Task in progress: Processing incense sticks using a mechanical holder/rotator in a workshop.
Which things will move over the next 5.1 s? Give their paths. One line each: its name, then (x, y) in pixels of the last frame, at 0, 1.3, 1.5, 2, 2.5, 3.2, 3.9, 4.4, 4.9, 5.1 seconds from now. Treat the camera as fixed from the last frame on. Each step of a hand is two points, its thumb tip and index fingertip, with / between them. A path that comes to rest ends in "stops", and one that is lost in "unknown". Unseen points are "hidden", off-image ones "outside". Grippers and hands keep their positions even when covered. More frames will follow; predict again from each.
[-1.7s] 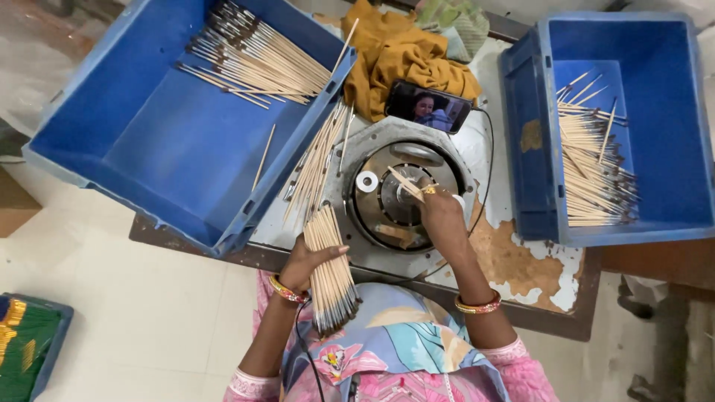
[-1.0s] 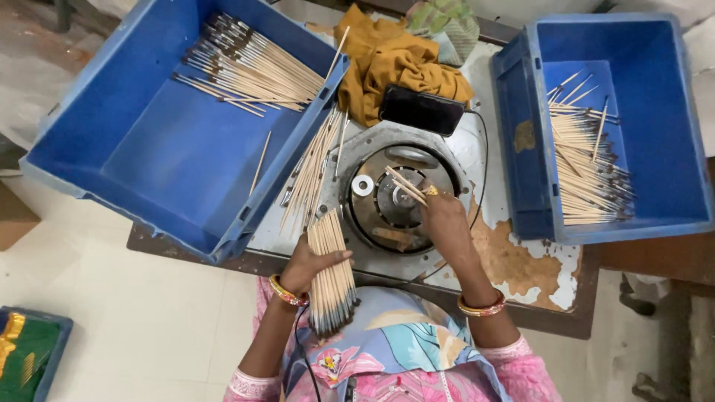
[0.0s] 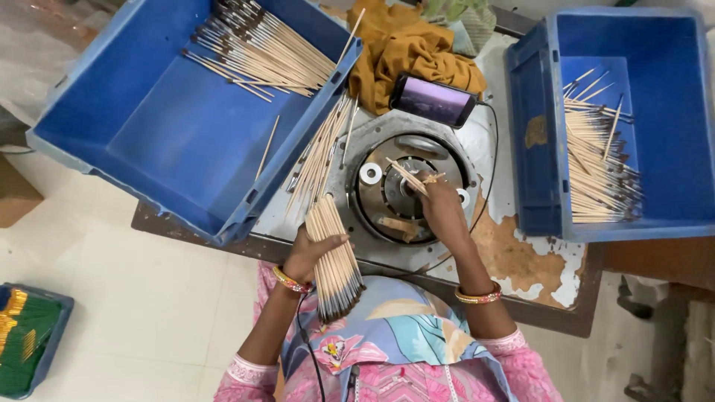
large bundle of wooden paintbrushes: (333, 260) (344, 254) (337, 259) (343, 254) (337, 257) (336, 264) (340, 266) (349, 259) (338, 262) (343, 258)
small bundle of wooden paintbrushes: (417, 183) (433, 181) (424, 184) (429, 209) (419, 186) (415, 189) (422, 192) (382, 238) (422, 189) (425, 194)
left hand: (343, 239)/(338, 224) (359, 237)/(356, 223) (348, 242)/(344, 224) (366, 242)/(361, 217) (350, 242)/(345, 224) (343, 242)/(341, 227) (349, 237)/(349, 229) (364, 255)/(370, 232) (348, 244)/(346, 230) (357, 243)/(353, 227)
right hand: (419, 193)/(417, 184) (446, 197)/(449, 183) (432, 194)/(431, 179) (425, 221)/(427, 209) (418, 196)/(421, 192) (424, 196)/(424, 183) (433, 202)/(436, 193) (391, 244)/(398, 235) (429, 194)/(431, 179) (425, 199)/(425, 191)

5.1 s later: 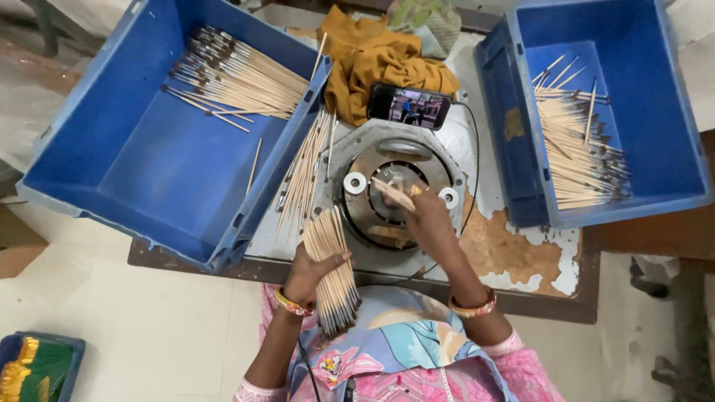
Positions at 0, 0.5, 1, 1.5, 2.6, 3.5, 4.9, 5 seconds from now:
large bundle of wooden paintbrushes: (332, 272) (329, 280) (334, 264) (326, 283) (334, 269) (337, 270) (324, 288) (325, 276)
small bundle of wooden paintbrushes: (403, 200) (399, 195) (364, 244) (396, 195) (377, 219) (367, 238) (399, 203) (400, 191)
left hand: (344, 256)/(339, 240) (343, 261)/(335, 240) (353, 263)/(354, 245) (332, 261)/(330, 248) (350, 256)/(347, 243) (354, 262)/(350, 244) (337, 263)/(330, 248) (337, 261)/(331, 244)
right hand: (405, 205)/(403, 197) (415, 204)/(411, 187) (378, 253)/(376, 238) (408, 203)/(409, 196) (381, 229)/(388, 220) (380, 243)/(382, 233) (407, 203)/(409, 195) (403, 205)/(408, 200)

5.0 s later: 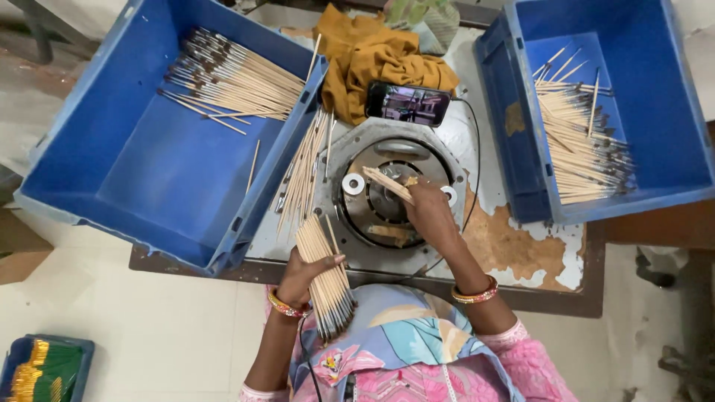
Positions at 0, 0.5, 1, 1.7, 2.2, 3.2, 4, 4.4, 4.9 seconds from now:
large bundle of wooden paintbrushes: (326, 278) (337, 278) (335, 276) (334, 280) (348, 276) (341, 270) (207, 150) (209, 175) (209, 175)
small bundle of wooden paintbrushes: (400, 191) (405, 193) (384, 220) (400, 197) (402, 216) (407, 215) (402, 248) (365, 259) (370, 264)
left hand: (338, 263)/(332, 246) (349, 250)/(342, 241) (348, 264)/(344, 244) (341, 263)/(336, 249) (364, 264)/(361, 250) (351, 252)/(345, 236) (236, 148)/(238, 121) (352, 261)/(357, 242) (384, 258)/(389, 242)
right hand: (403, 205)/(408, 200) (423, 203)/(420, 189) (385, 231)/(389, 217) (408, 204)/(410, 185) (385, 233)/(389, 231) (389, 220)/(385, 224) (400, 275)/(403, 275) (385, 273)/(391, 257) (351, 225)/(346, 217)

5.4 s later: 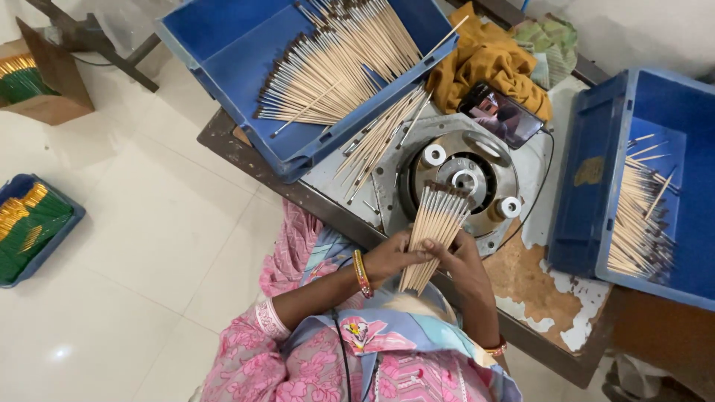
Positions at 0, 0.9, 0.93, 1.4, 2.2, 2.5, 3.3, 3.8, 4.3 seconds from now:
small bundle of wooden paintbrushes: (432, 237) (423, 258) (422, 258) (422, 259) (427, 260) (423, 260) (440, 252) (441, 255) (435, 260)
left hand: (430, 258)/(439, 252) (417, 284)/(427, 274) (416, 284)/(426, 275) (415, 288)/(424, 274) (417, 286)/(422, 279) (418, 283)/(423, 275) (426, 281)/(429, 278) (426, 287)/(429, 283) (427, 287)/(431, 283)
right hand: (429, 243)/(426, 236) (423, 272)/(428, 262) (422, 273)/(427, 263) (422, 274)/(426, 264) (422, 274)/(426, 264) (424, 271)/(425, 264) (466, 245)/(458, 240) (464, 248)/(471, 242) (460, 253)/(450, 250)

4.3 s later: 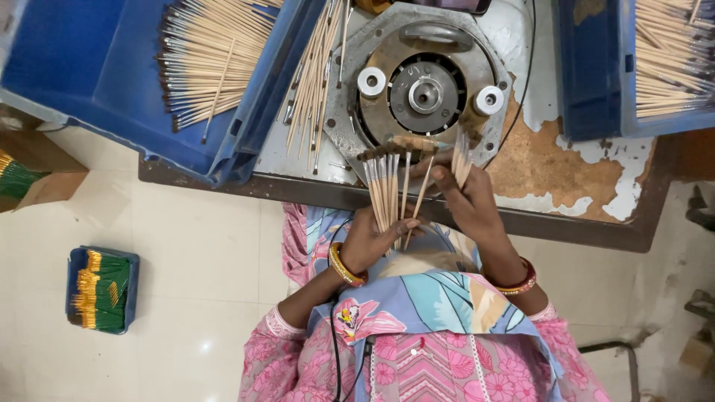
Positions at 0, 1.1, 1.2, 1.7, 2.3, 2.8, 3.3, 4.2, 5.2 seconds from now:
small bundle of wooden paintbrushes: (411, 190) (420, 178) (419, 179) (416, 191) (419, 194) (426, 194) (431, 189) (401, 193) (400, 195)
left hand: (411, 223)/(417, 214) (409, 200)/(415, 194) (413, 201)/(419, 187) (407, 217)/(415, 205) (410, 226)/(415, 207) (415, 224)/(418, 210) (418, 228)/(421, 223) (419, 225)/(423, 204) (419, 222)/(421, 207)
right hand: (435, 171)/(426, 171) (408, 183)/(414, 167) (410, 185)/(415, 173) (409, 200)/(411, 184) (408, 205)/(413, 191) (443, 186)/(436, 183) (443, 174)/(446, 169) (419, 183)/(415, 190) (466, 171)/(451, 166)

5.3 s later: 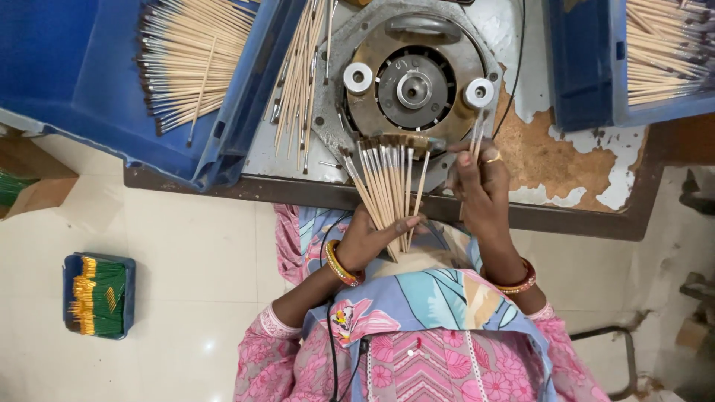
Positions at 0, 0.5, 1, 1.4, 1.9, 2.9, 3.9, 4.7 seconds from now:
small bundle of wooden paintbrushes: (391, 192) (393, 201) (395, 204) (389, 203) (392, 208) (400, 200) (629, 45) (663, 51)
left hand: (411, 220)/(416, 205) (414, 229)/(417, 218) (415, 234)/(418, 221) (412, 233)/(414, 220) (416, 239)/(415, 227) (418, 234)/(417, 199) (378, 234)/(388, 201) (458, 385)/(477, 380)
right hand: (465, 156)/(450, 154) (443, 178)/(440, 173) (440, 194)/(445, 186) (435, 190)/(436, 177) (435, 198)/(440, 187) (429, 189)/(411, 191) (610, 68)/(625, 55) (708, 57)/(697, 75)

